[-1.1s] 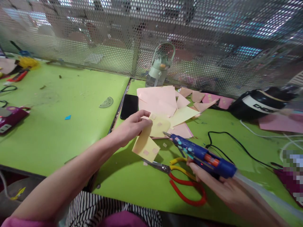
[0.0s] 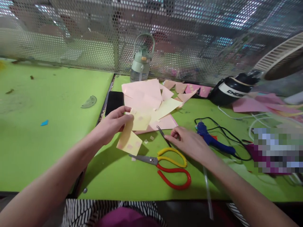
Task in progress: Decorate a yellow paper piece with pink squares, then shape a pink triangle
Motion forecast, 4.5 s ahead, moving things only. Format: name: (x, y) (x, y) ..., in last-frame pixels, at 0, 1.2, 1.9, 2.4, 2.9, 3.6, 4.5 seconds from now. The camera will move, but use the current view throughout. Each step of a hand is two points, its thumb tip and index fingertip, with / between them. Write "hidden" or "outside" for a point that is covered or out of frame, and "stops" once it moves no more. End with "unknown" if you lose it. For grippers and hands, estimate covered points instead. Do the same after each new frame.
metal tweezers: (164, 137) (164, 135) (161, 134) (162, 134) (163, 135) (157, 131) hidden
right hand: (165, 135)/(172, 139) (160, 136)/(169, 137) (157, 137)/(163, 137) (157, 134)/(164, 135) (155, 137)/(166, 139) (149, 133)/(160, 136) (148, 128)/(148, 129)

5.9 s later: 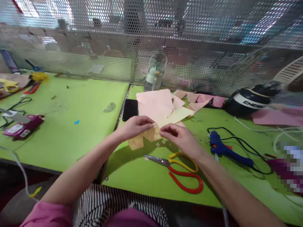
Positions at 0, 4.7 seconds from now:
yellow paper piece with pink squares: (146, 134) (211, 112)
right hand: (158, 133)/(159, 132) (122, 218)/(123, 218)

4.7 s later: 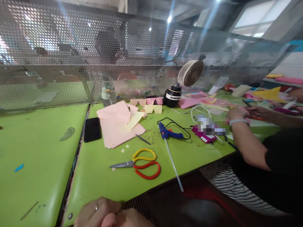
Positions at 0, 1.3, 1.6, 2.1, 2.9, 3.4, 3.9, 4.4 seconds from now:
plain yellow paper offcut: (134, 120) (134, 120) (134, 120) (132, 119) (125, 127) stops

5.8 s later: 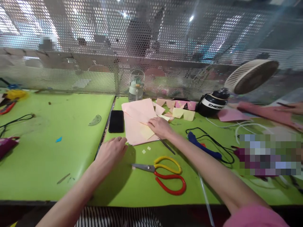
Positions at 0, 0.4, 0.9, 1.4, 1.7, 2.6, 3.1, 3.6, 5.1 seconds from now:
large pink paper sheet: (139, 124) (140, 122) (141, 121) (142, 120) (142, 123) (145, 124) (142, 125) (145, 125) (124, 121)
pink paper strip: (141, 112) (162, 111) (171, 123) stops
plain yellow paper offcut: (147, 131) (147, 131) (147, 131) (147, 131) (147, 131) (147, 131) (147, 131) (147, 131) (156, 159)
left hand: (124, 144)/(123, 144) (129, 139)/(130, 139) (127, 140)/(128, 143) (131, 127)/(130, 129) (133, 141)/(132, 142) (131, 143)/(134, 143) (125, 139)/(126, 142) (125, 141)/(126, 144) (97, 128)/(94, 133)
right hand: (146, 127)/(147, 123) (179, 109)/(179, 108) (152, 137)/(150, 131) (160, 131)/(159, 125) (155, 131)/(153, 124) (149, 132)/(145, 128) (154, 123)/(153, 121) (151, 110)/(153, 107) (156, 115)/(152, 117)

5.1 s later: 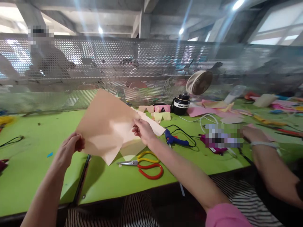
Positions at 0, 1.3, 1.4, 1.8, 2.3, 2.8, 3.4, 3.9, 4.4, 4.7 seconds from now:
red and yellow scissors: (144, 165) (144, 165) (144, 165) (143, 165) (146, 141) (144, 137) stops
large pink paper sheet: (109, 126) (110, 119) (105, 119) (97, 143) (99, 149) (105, 151) (111, 169) (116, 182) (106, 180) (110, 165)
left hand: (85, 133)/(83, 139) (85, 135)/(86, 137) (81, 137)/(81, 139) (79, 147)/(77, 148) (81, 163)/(83, 161) (98, 172)/(103, 171) (87, 212)/(92, 184) (111, 226)/(122, 218) unknown
right hand: (132, 117)/(131, 120) (137, 139)/(140, 141) (140, 161)/(140, 158) (150, 168)/(142, 161) (150, 146)/(147, 138) (127, 181)/(125, 162) (140, 179)/(128, 175) (151, 177)/(139, 174) (141, 161)/(132, 155) (144, 171)/(136, 166)

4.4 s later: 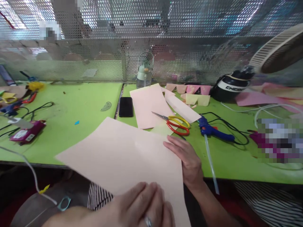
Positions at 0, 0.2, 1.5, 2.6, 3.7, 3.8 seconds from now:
large pink paper sheet: (133, 161) (136, 147) (139, 138) (138, 141) stops
right hand: (173, 151)/(162, 142) (172, 160)/(163, 153) (172, 151)/(176, 159) (172, 156)/(181, 167) (184, 164)/(186, 168) (184, 164)/(185, 168)

